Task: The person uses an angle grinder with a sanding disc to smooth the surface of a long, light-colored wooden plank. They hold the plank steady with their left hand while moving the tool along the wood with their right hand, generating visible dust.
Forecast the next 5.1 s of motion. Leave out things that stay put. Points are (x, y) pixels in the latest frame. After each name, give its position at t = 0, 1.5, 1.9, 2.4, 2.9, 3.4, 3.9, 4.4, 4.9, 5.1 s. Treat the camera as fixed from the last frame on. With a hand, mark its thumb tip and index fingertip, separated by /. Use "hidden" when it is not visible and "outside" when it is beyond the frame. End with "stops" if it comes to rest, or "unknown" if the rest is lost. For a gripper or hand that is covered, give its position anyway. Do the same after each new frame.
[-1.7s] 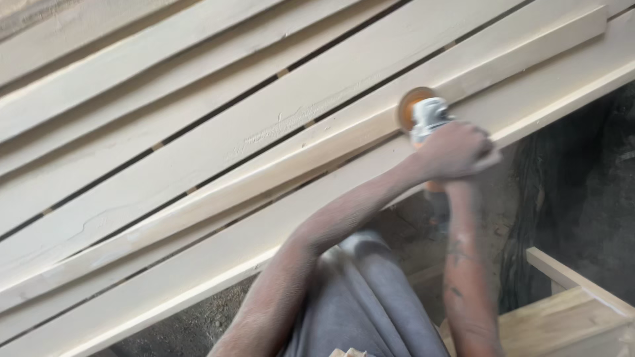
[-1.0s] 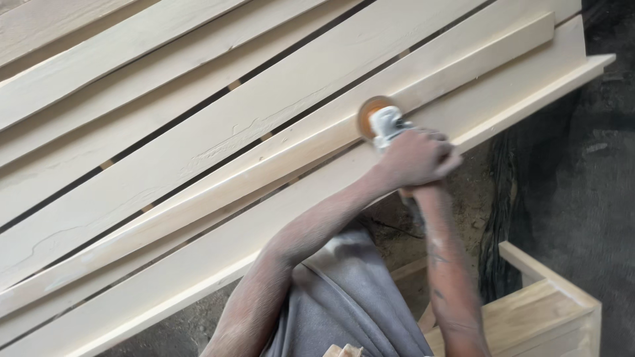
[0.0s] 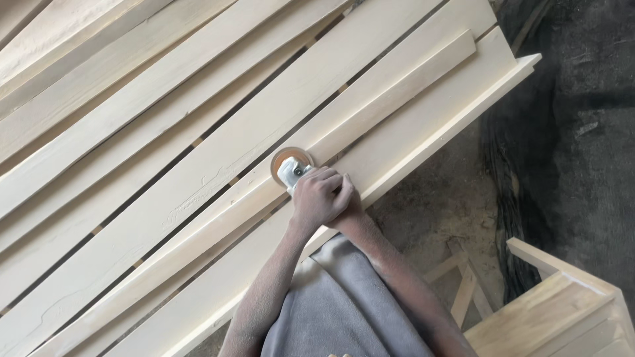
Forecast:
orange and grey angle grinder: (310, 190) (455, 100) (450, 100) (433, 100) (458, 110) (450, 113) (438, 98) (304, 175) (466, 88) (504, 72)
long narrow light wooden plank: (230, 224) (230, 224) (230, 224) (230, 224) (230, 224) (230, 224) (230, 224) (230, 224) (221, 180) (221, 178)
left hand: (349, 173)/(344, 184) (514, 88)/(493, 105) (514, 89)/(490, 106) (497, 85)/(479, 102) (521, 107)/(498, 120) (514, 110)/(490, 121) (511, 85)/(489, 101) (336, 159)/(338, 165) (250, 191)/(226, 175) (251, 200)/(229, 181)
right hand: (316, 197)/(327, 173) (447, 119)/(458, 109) (438, 125)/(450, 110) (427, 125)/(438, 114) (447, 127)/(459, 115) (440, 131)/(452, 118) (436, 116)/(449, 97) (309, 184)/(320, 157) (446, 96)/(471, 76) (485, 78)/(502, 64)

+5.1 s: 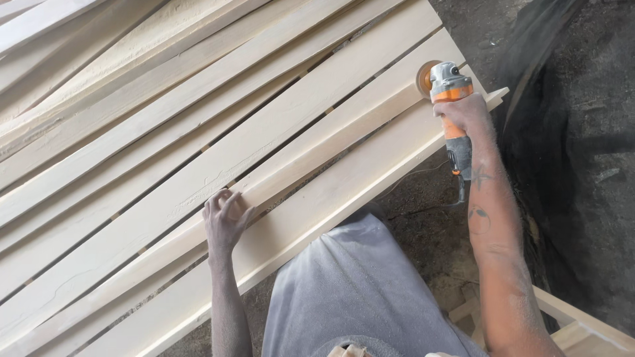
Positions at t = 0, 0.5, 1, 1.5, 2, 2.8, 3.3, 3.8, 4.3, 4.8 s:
orange and grey angle grinder: (452, 111) (410, 127) (326, 156) (347, 136) (434, 77) (302, 172) (385, 98) (302, 161) (416, 89) (469, 57)
long narrow light wooden plank: (232, 207) (237, 208) (239, 204) (238, 220) (246, 219) (265, 209) (258, 204) (255, 216) (250, 229) (246, 230)
left hand: (254, 214)/(237, 197) (252, 209)/(238, 201) (242, 195)/(234, 194) (245, 197)/(236, 196) (247, 201)/(240, 199) (247, 197)/(239, 196) (245, 197)/(237, 197) (248, 197)/(240, 196) (257, 207)/(249, 204) (257, 210)/(252, 206)
right hand: (437, 115)/(452, 106) (395, 143)/(411, 128) (319, 176)/(331, 154) (339, 156)/(356, 140) (413, 89)/(430, 73) (294, 190)/(309, 168) (370, 113)/(386, 97) (297, 179)/(310, 160) (404, 107)/(428, 89) (451, 74)/(476, 59)

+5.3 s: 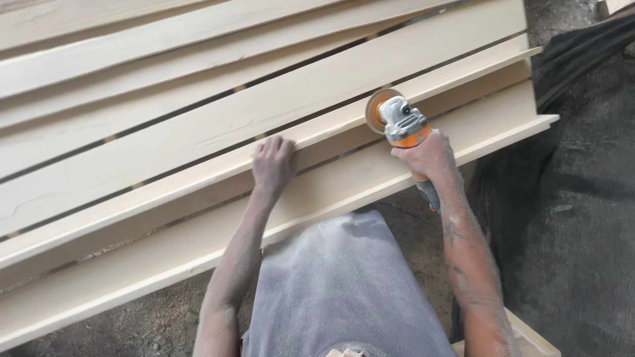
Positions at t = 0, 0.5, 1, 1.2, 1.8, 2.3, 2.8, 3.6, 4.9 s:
orange and grey angle grinder: (410, 138) (327, 163) (416, 149) (393, 151) (228, 208) (358, 146) (408, 119) (236, 191) (240, 198)
long narrow light wooden plank: (263, 164) (241, 169) (257, 165) (271, 164) (245, 164) (271, 151) (272, 156) (262, 146) (265, 152)
left hand: (297, 148)/(291, 148) (196, 189)/(184, 190) (187, 203)/(173, 201) (174, 208)/(162, 205) (171, 201)/(160, 202) (162, 207)/(150, 204) (161, 208)/(150, 204) (176, 194)/(162, 195) (145, 201)/(123, 203)
right hand: (394, 151)/(414, 143) (315, 186)/(331, 169) (395, 160)/(412, 148) (376, 165)/(394, 148) (213, 225)/(233, 208) (341, 158)/(362, 146) (390, 123)/(408, 110) (223, 213)/(244, 198) (227, 219)/(247, 199)

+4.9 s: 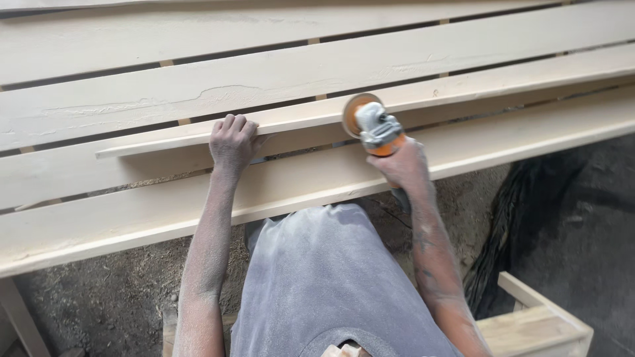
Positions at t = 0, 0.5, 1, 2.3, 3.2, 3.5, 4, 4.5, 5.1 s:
orange and grey angle grinder: (384, 145) (395, 141) (524, 124) (475, 131) (312, 146) (262, 151) (420, 135) (306, 147) (210, 177)
long narrow light wooden plank: (417, 104) (409, 108) (393, 116) (424, 99) (403, 93) (385, 88) (422, 94) (374, 90) (300, 111)
left hand: (271, 135)/(251, 132) (260, 138)/(246, 137) (246, 148)/(230, 142) (273, 134)/(257, 130) (173, 144)/(162, 140) (174, 150)/(162, 144) (172, 156)/(163, 148) (172, 158)/(163, 149) (164, 158)/(166, 151)
right hand: (369, 163)/(386, 149) (377, 152)/(395, 142) (505, 126)/(520, 119) (456, 136)/(472, 127) (294, 160)/(316, 148) (246, 170)/(267, 155) (402, 139)/(415, 131) (288, 159)/(308, 148) (193, 193)/(216, 182)

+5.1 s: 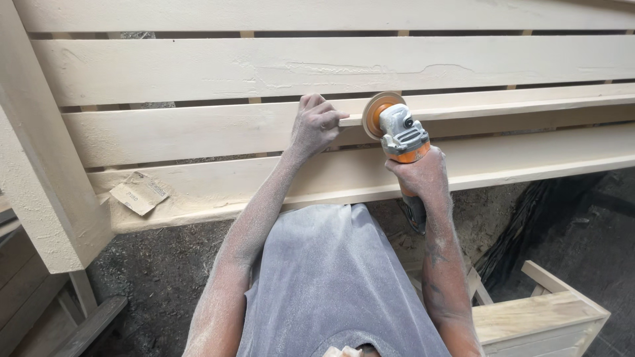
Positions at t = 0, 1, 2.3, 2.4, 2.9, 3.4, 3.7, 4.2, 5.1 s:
orange and grey angle grinder: (407, 152) (388, 157) (515, 175) (515, 180) (475, 180) (413, 169) (402, 172) (377, 173) (455, 158)
long narrow light wooden plank: (570, 102) (573, 97) outside (628, 103) (615, 93) (549, 97) (537, 98) (534, 99) (558, 94)
left hand: (336, 124)/(347, 117) (344, 127)/(342, 122) (347, 128)/(347, 120) (347, 133)/(345, 129) (334, 135)/(331, 148) (332, 132)/(321, 144) (333, 130)/(320, 143) (332, 132)/(335, 142) (332, 134)/(321, 143)
right hand: (388, 166)/(405, 157) (369, 172)/(386, 163) (499, 169)/(510, 161) (494, 177)/(504, 168) (454, 183)/(468, 171) (395, 183)/(411, 174) (383, 186)/(400, 177) (363, 188)/(379, 175) (436, 168)/(454, 158)

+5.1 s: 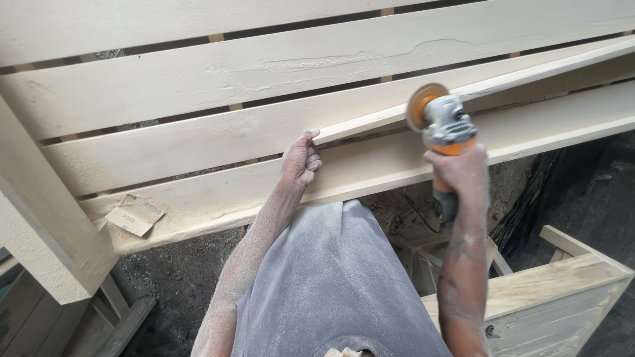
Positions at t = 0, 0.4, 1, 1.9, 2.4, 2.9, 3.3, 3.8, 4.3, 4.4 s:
orange and grey angle grinder: (449, 145) (454, 141) (406, 153) (489, 162) (439, 140) (573, 107) (459, 115) (532, 108) outside (619, 84)
long narrow light wooden plank: (556, 67) (561, 68) (561, 67) (614, 59) (585, 50) (577, 52) (595, 48) (593, 52) (536, 68) (545, 63)
left hand: (316, 129)/(305, 140) (315, 130)/(310, 139) (315, 129)/(307, 138) (320, 126)/(280, 113) (345, 118)/(344, 112) (349, 117)/(344, 110) (352, 111)/(347, 106) (345, 111)/(342, 107) (320, 123)/(311, 119) (327, 119)/(319, 114)
right hand: (428, 157)/(448, 145) (435, 150)/(452, 139) (387, 168)/(408, 154) (469, 169)/(483, 155) (429, 156)/(444, 141) (553, 107)/(564, 101) (439, 131)/(460, 115) (513, 115)/(533, 108) (623, 87)/(634, 77) (598, 89)/(613, 77)

